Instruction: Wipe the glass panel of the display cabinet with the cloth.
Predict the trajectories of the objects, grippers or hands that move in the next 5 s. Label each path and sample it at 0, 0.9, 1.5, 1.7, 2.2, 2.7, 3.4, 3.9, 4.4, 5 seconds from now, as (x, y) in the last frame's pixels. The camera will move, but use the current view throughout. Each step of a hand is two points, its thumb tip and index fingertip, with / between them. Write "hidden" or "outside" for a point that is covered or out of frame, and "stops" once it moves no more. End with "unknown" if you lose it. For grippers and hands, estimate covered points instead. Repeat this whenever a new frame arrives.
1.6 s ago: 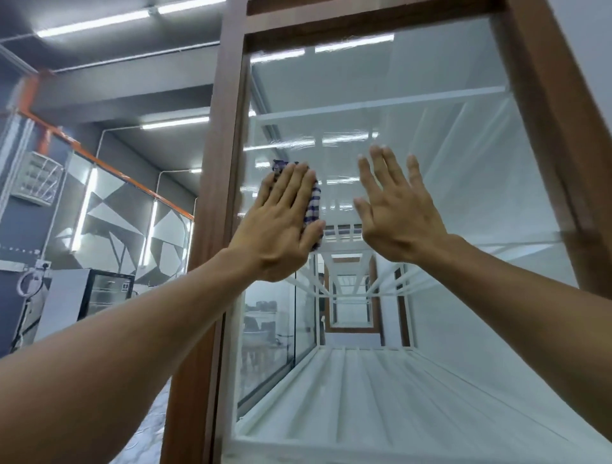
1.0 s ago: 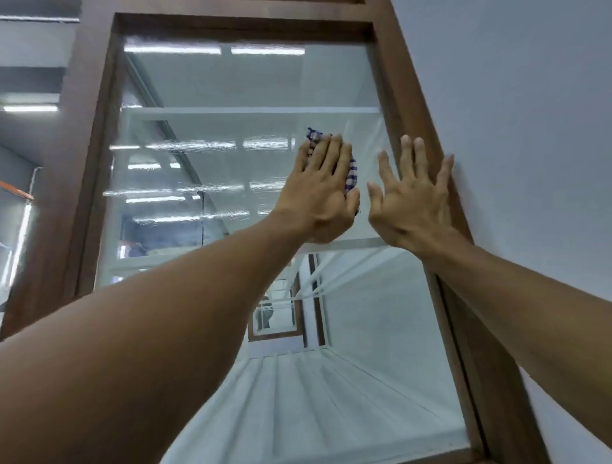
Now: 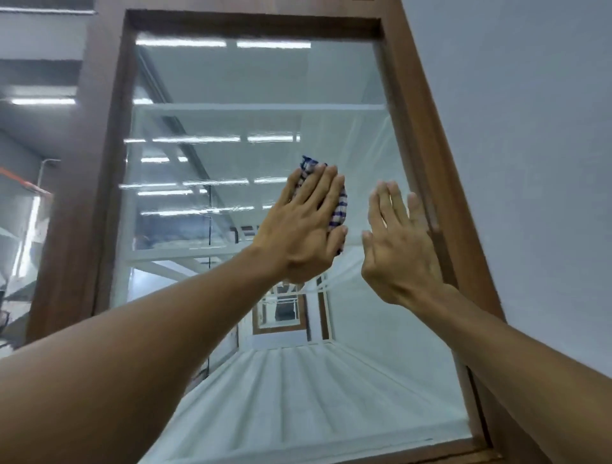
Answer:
blue and white checkered cloth: (323, 196) (196, 215) (394, 190) (410, 193) (359, 230) (171, 243) (253, 236) (414, 236) (310, 284) (141, 299)
left hand: (345, 222)/(337, 171) (225, 227)/(197, 178) (413, 213)/(404, 168) (429, 217)/(419, 171) (381, 264)/(375, 210) (196, 271)/(181, 213) (283, 260)/(260, 207) (438, 266)/(424, 216) (332, 322)/(326, 260) (172, 320)/(150, 259)
right hand: (368, 229)/(378, 189) (246, 236)/(250, 192) (420, 224)/(429, 186) (443, 251)/(446, 200) (388, 260)/(392, 222) (209, 271)/(213, 229) (316, 260)/(329, 215) (454, 277)/(463, 240) (343, 300)/(349, 255) (258, 312)/(257, 261)

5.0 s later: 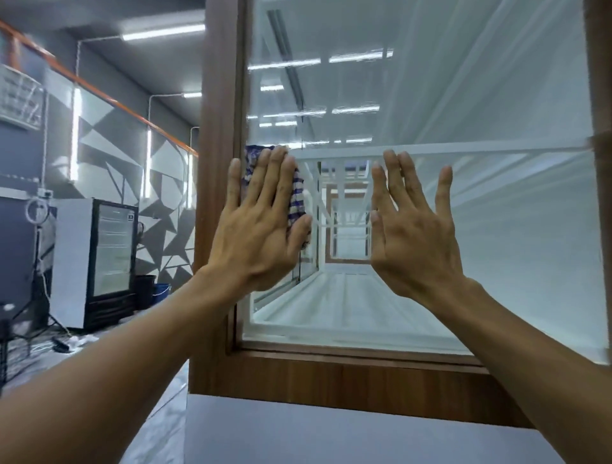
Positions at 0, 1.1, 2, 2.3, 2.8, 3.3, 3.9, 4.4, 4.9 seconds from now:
blue and white checkered cloth: (277, 188) (581, 213) (605, 308) outside outside (571, 307) (501, 301) (409, 301) (284, 294)
left hand: (303, 209)/(283, 153) (609, 257)/outside outside outside outside (610, 369)/outside (530, 355)/(534, 270) (433, 351)/(435, 272) (305, 342)/(306, 267)
right hand: (379, 212)/(382, 160) outside (607, 369)/outside (601, 379)/outside (598, 380)/outside (602, 377)/outside (565, 368)/outside (472, 362)/(501, 307) (315, 345)/(330, 291)

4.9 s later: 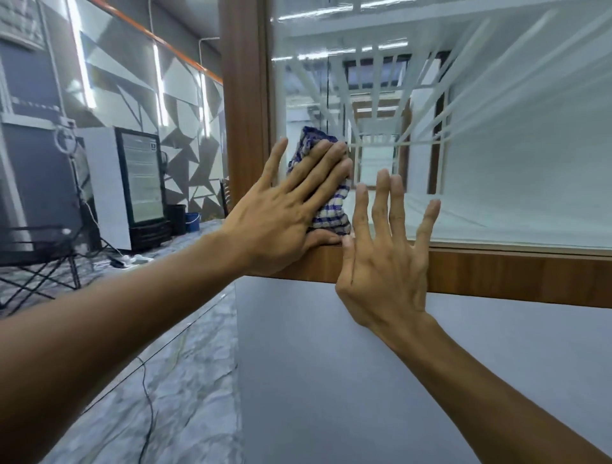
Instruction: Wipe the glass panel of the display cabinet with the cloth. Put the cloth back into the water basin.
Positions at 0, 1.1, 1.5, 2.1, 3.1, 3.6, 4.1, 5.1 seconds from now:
blue and white checkered cloth: (321, 184) (314, 111) (310, 83) outside outside outside outside (138, 34)
left hand: (343, 229)/(344, 157) (350, 130)/(308, 75) (340, 106)/(306, 49) outside outside outside outside (148, 34)/(108, 34)
right hand: (351, 232)/(368, 182) (373, 147)/(379, 93) (344, 89)/(342, 40) outside outside outside outside (192, 21)/(174, 40)

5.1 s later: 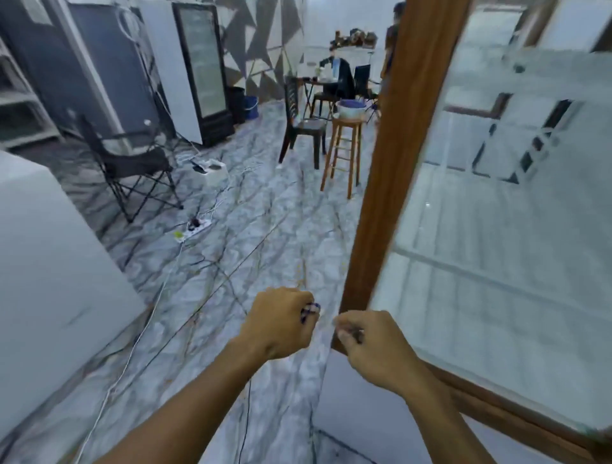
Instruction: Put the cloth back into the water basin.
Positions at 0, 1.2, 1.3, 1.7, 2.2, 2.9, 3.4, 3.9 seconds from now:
blue and white checkered cloth: (309, 310) (258, 188) (266, 179) (288, 148) (311, 128) (343, 112) (350, 100) (352, 104)
left hand: (313, 304)/(297, 319) (257, 190)/(254, 191) (264, 181)/(260, 181) (286, 151)/(282, 148) (311, 131)/(307, 129) (344, 113)/(342, 113) (351, 101)/(352, 100) (352, 104)/(352, 101)
right hand: (343, 329)/(330, 324) (276, 201)/(275, 202) (281, 191)/(280, 191) (302, 156)/(302, 159) (323, 135)/(323, 137) (347, 114)/(347, 117) (352, 102)/(349, 99) (357, 105)/(358, 103)

